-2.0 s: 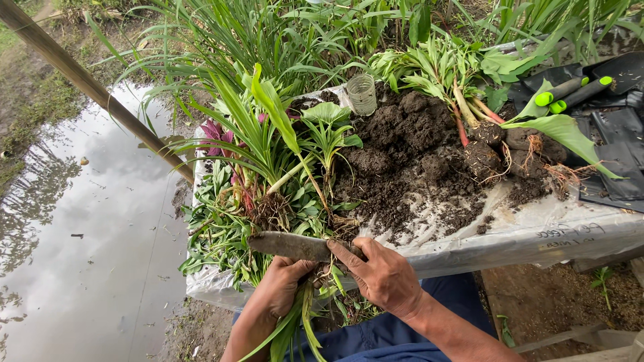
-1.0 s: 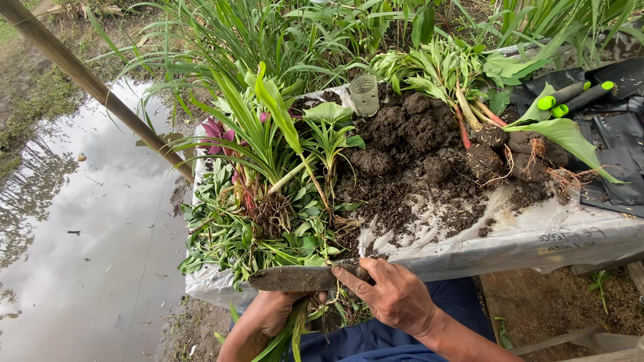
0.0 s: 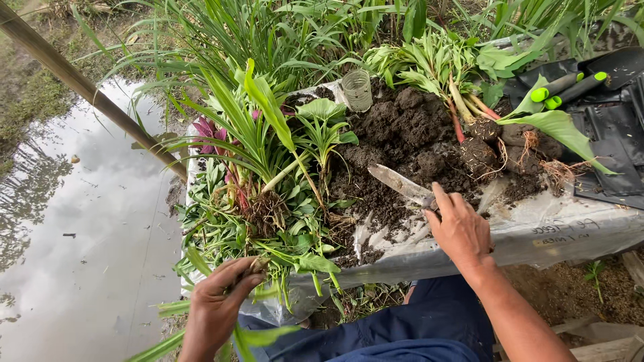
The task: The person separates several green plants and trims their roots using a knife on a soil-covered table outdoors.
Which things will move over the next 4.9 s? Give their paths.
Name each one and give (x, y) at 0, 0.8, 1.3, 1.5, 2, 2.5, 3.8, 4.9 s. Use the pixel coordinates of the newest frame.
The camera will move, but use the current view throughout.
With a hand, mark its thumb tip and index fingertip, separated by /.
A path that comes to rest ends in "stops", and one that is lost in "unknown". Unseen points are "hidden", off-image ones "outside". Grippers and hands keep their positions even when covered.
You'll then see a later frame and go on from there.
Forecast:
green plant with long narrow leaves: (216, 322) (277, 203) (302, 185) (310, 190) (295, 197) (287, 196) (268, 192) (272, 189)
left hand: (259, 282)/(259, 259) (313, 286)/(320, 269) (312, 277)/(321, 266) (290, 259)/(285, 248) (312, 252)/(314, 247) (311, 245)/(308, 237) (290, 243)/(296, 236) (296, 241)/(298, 235)
right hand: (425, 214)/(436, 183) (330, 264)/(318, 261) (319, 253)/(309, 245) (327, 249)/(313, 248) (320, 260)/(309, 252) (308, 241)/(306, 232) (296, 236)/(295, 218) (306, 230)/(308, 219)

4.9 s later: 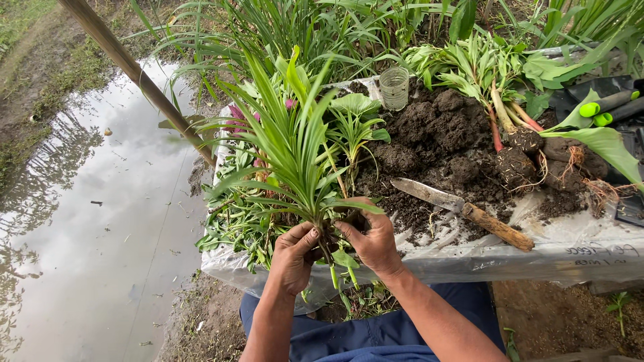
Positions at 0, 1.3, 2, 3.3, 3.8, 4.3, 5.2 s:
green plant with long narrow leaves: (304, 176) (310, 171) (293, 182) (287, 167) (330, 159) (345, 164) (346, 161)
left hand: (321, 230)/(323, 225) (331, 226)/(311, 221) (329, 223)/(319, 212) (309, 214)/(309, 204) (325, 214)/(327, 205) (339, 206)/(338, 198) (334, 220)/(333, 211)
right hand: (333, 220)/(337, 210) (316, 216)/(326, 201) (322, 215)/(322, 213) (341, 225)/(340, 222) (336, 225)/(331, 219) (339, 221)/(338, 216) (345, 225)/(339, 211)

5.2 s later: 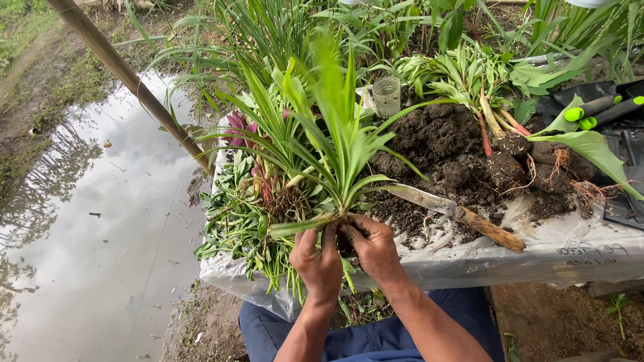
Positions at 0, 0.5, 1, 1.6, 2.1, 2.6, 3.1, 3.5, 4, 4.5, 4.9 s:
green plant with long narrow leaves: (340, 166) (328, 171) (327, 171) (366, 170) (384, 144) (375, 164) (347, 178) (369, 173) (422, 158) (382, 169) (344, 179)
left hand: (329, 223)/(328, 214) (332, 224)/(334, 219) (338, 219)/(342, 226) (343, 232)/(348, 232) (379, 294)/(382, 293) (342, 271)/(343, 262) (349, 218)/(348, 213) (347, 220)/(347, 216) (362, 268)/(361, 266) (353, 268)/(351, 259) (363, 228)/(359, 219)
right hand: (341, 228)/(334, 214) (343, 233)/(339, 218) (348, 226)/(338, 226) (355, 228)/(346, 220) (388, 192)/(371, 189) (385, 216)/(367, 210) (358, 232)/(350, 224) (359, 223)/(355, 225) (395, 195)/(382, 197) (374, 223)/(373, 213) (358, 226)/(363, 223)

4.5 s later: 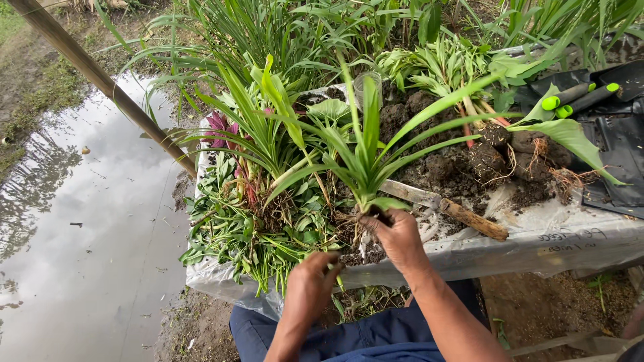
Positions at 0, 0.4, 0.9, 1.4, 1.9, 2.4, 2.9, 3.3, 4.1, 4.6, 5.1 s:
green plant with long narrow leaves: (367, 166) (329, 178) (325, 178) (324, 177) (254, 160) (271, 163) (288, 167) (303, 166) (312, 168) (307, 173) (312, 177)
left hand: (343, 267)/(340, 258) (350, 227)/(346, 217) (340, 223)/(337, 223) (338, 225)/(337, 224) (271, 198)/(280, 192) (283, 212)/(289, 196) (305, 217)/(308, 206) (314, 219)/(311, 204) (322, 218)/(317, 209) (312, 220)/(313, 209) (315, 224)/(316, 212)
right hand: (361, 221)/(361, 210) (346, 225)/(350, 221) (346, 224)/(348, 211) (342, 228)/(339, 223) (325, 295)/(319, 293) (338, 275)/(336, 264) (324, 253)/(322, 236) (327, 248)/(325, 231) (333, 218)/(329, 209) (339, 222)/(337, 207) (327, 213)/(326, 205)

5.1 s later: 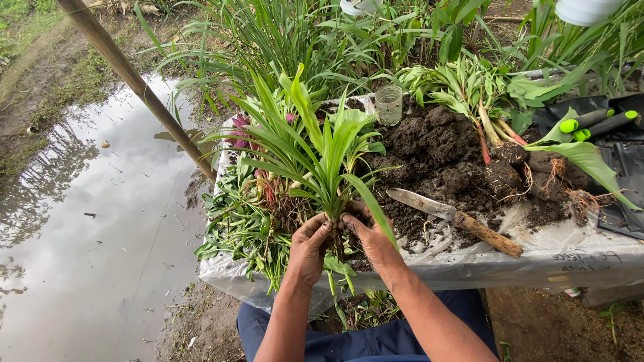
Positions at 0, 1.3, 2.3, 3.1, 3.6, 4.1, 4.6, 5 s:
green plant with long narrow leaves: (330, 179) (323, 178) (321, 177) (243, 166) (271, 192) (268, 239) (264, 287) (282, 300)
left hand: (329, 225)/(331, 213) (328, 222)/(335, 215) (329, 213)/(331, 213) (279, 192)/(278, 187) (329, 220)/(325, 220) (337, 241)/(344, 233) (332, 244)/(322, 250) (345, 260)/(343, 268)
right hand: (343, 214)/(342, 207) (343, 217)/(341, 208) (340, 220)/(339, 214) (334, 294)/(342, 287) (354, 237)/(349, 222) (365, 243)/(358, 228) (450, 230)/(460, 213) (457, 235)/(464, 220)

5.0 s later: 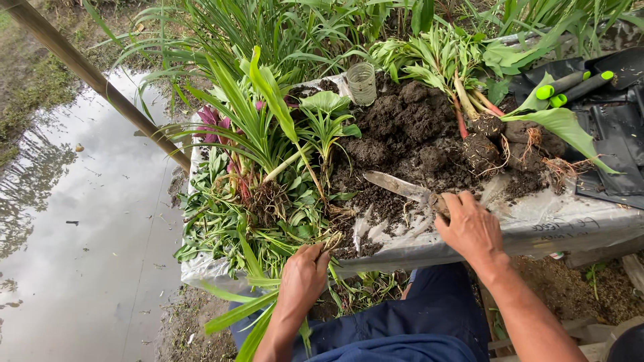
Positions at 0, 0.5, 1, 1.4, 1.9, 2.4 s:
wooden-handled knife: (427, 197) (337, 236) (320, 237) (320, 236) (319, 241) (311, 240)
green plant with long narrow leaves: (264, 300) (252, 294) (239, 295) (240, 293) (239, 294) (235, 288)
left hand: (327, 253)/(326, 260) (311, 238)/(302, 226) (303, 236)/(293, 224) (303, 236)/(295, 225) (298, 236)/(292, 226) (286, 231)/(281, 224)
right hand: (439, 216)/(446, 201) (359, 269)/(355, 245) (342, 269)/(339, 248) (340, 269)/(340, 247) (331, 271)/(334, 239) (319, 267)/(324, 237)

